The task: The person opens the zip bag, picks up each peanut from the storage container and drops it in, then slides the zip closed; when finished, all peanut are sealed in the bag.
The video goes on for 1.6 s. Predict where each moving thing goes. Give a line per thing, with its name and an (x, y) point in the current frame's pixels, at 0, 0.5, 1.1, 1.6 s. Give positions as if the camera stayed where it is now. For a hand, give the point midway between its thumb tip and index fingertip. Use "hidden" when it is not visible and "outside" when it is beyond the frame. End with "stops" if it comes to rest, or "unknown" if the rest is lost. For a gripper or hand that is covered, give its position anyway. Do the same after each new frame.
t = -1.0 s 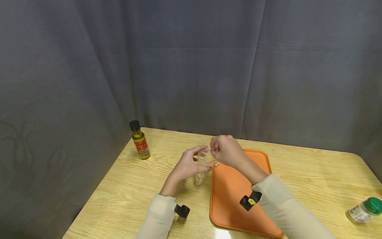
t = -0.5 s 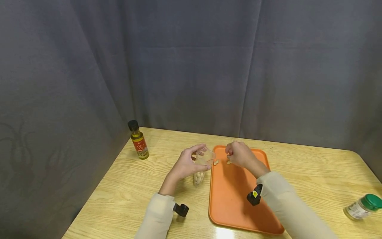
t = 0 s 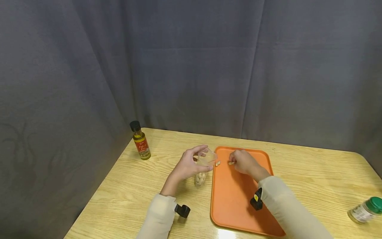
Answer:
peanut in shell: (230, 163) (230, 163) (230, 155) (219, 147)
right hand: (232, 162) (230, 161) (229, 154) (218, 147)

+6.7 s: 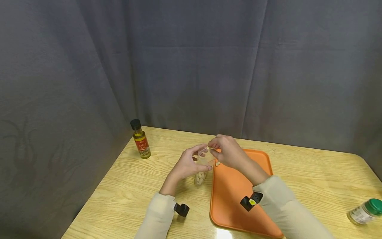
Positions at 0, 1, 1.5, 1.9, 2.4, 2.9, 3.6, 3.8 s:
peanut in shell: (217, 163) (217, 163) (217, 163) (217, 163) (218, 164) (222, 161) (219, 147) (216, 147)
right hand: (209, 148) (209, 146) (219, 152) (218, 160) (217, 161) (222, 160) (217, 147) (213, 147)

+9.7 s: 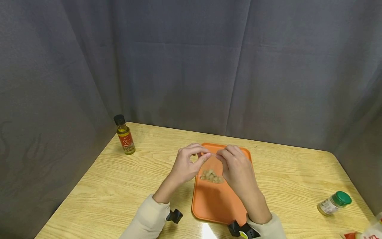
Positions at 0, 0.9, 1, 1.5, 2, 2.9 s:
right hand: (217, 155) (221, 156) (222, 156) (221, 156) (225, 156) (229, 154)

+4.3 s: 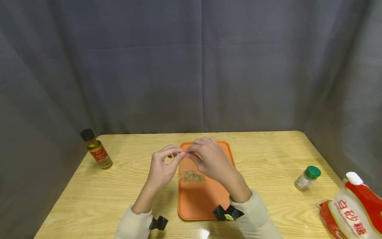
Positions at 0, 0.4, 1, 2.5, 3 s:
clear plastic zip bag: (193, 167) (195, 165) (197, 165) (156, 190) (159, 184)
left hand: (186, 152) (186, 151) (185, 150) (149, 170) (154, 163)
right hand: (187, 154) (191, 153) (205, 154) (170, 172) (176, 161)

